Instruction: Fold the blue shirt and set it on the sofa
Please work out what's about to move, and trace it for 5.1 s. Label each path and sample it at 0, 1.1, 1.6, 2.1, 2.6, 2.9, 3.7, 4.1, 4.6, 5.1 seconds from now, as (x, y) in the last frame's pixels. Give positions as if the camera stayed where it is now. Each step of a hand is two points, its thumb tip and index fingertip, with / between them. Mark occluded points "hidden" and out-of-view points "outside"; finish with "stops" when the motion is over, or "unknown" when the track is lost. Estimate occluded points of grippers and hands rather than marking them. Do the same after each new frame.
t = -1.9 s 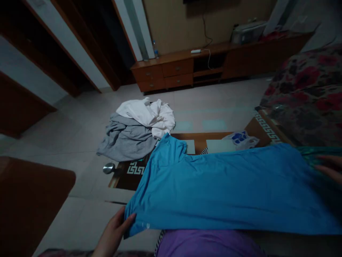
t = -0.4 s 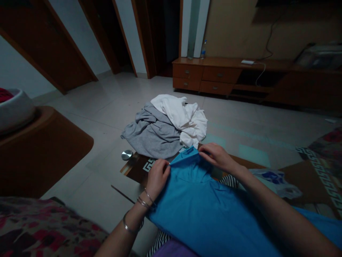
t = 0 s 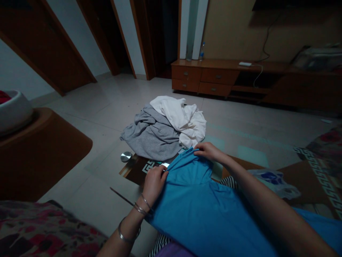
blue T-shirt: (219, 216) (217, 217) (217, 217) (228, 219) (225, 219) (222, 218) (220, 221) stops
left hand: (167, 172)/(168, 173) (170, 169)/(167, 170) (164, 163)/(161, 164) (165, 163)/(162, 164) (165, 164)/(161, 164) (164, 168)/(163, 162) (154, 180)/(152, 179) (144, 185)/(145, 187) (142, 185)/(142, 189) (158, 181)/(161, 181)
right hand: (194, 153)/(195, 154) (190, 141)/(193, 139) (188, 136)/(187, 141) (203, 162)/(205, 162) (194, 146)/(194, 145) (184, 144)/(183, 141) (191, 138)/(191, 138) stops

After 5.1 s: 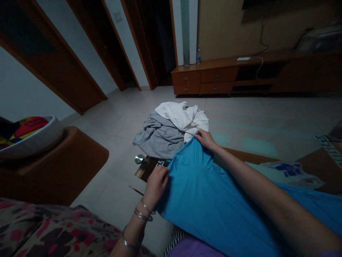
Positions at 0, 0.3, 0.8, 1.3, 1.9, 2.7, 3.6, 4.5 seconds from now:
blue T-shirt: (229, 207) (229, 206) (256, 212) (252, 219) (255, 220) (254, 224) (252, 225) (248, 222)
left hand: (168, 175)/(171, 174) (180, 162)/(183, 163) (175, 156)/(178, 159) unknown
right hand: (194, 136)/(195, 136) (192, 134)/(193, 134) (199, 210)/(201, 213) (216, 172)/(209, 164) (224, 169)/(214, 165) (218, 182)/(218, 183) (205, 174)/(204, 172) (232, 181)/(226, 176)

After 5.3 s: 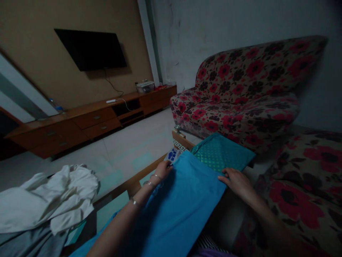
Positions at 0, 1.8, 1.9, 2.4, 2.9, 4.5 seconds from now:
blue T-shirt: (179, 200) (167, 234) outside outside outside outside
left hand: (171, 168)/(172, 166) (159, 146)/(160, 149) (139, 160)/(147, 155) outside outside outside
right hand: (219, 177)/(222, 175) (200, 232)/(189, 200) outside/(157, 253) unknown

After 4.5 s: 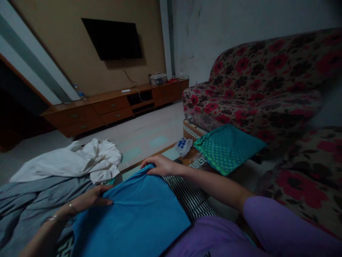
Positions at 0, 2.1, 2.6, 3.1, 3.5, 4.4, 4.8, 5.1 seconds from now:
blue T-shirt: (136, 218) (152, 193) (152, 193) (147, 198) (137, 205) (196, 118) (259, 113) (275, 123)
green patterned garment: (229, 147) (227, 143) (226, 142) (224, 145) (220, 150) stops
left hand: (114, 203)/(120, 198) (125, 192)/(128, 191) (125, 192)/(128, 191) (126, 192)/(125, 193) (124, 195)/(120, 197) (158, 112)/(149, 115) (243, 96)/(231, 101) (240, 119)/(231, 124)
right hand: (147, 174)/(141, 170) (204, 140)/(192, 136) (194, 139)/(194, 140) (189, 140)/(190, 140) (165, 165)/(168, 162) (220, 85)/(218, 79) (291, 69)/(293, 60) (270, 101)/(267, 95)

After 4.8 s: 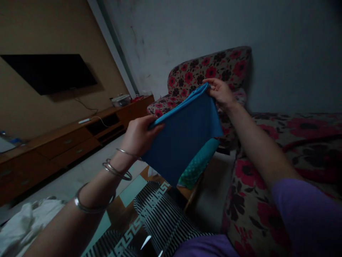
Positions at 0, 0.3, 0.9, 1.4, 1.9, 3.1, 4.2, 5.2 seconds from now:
blue T-shirt: (184, 136) (200, 141) (186, 148) (184, 150) (185, 146) (87, 218) stops
white garment: (29, 223) (29, 223) hidden hidden hidden outside hidden outside
left hand: (164, 126)/(159, 131) (183, 137)/(179, 142) (171, 152)/(169, 155) (168, 151)/(167, 153) (181, 156)/(177, 148) outside/(69, 239) outside (108, 238)/(97, 218)
right hand: (203, 90)/(203, 82) (206, 112)/(203, 107) (188, 132)/(186, 131) (189, 132)/(186, 130) (184, 140)/(182, 136) (149, 202)/(147, 202) (109, 181)/(118, 184) (112, 196)/(114, 197)

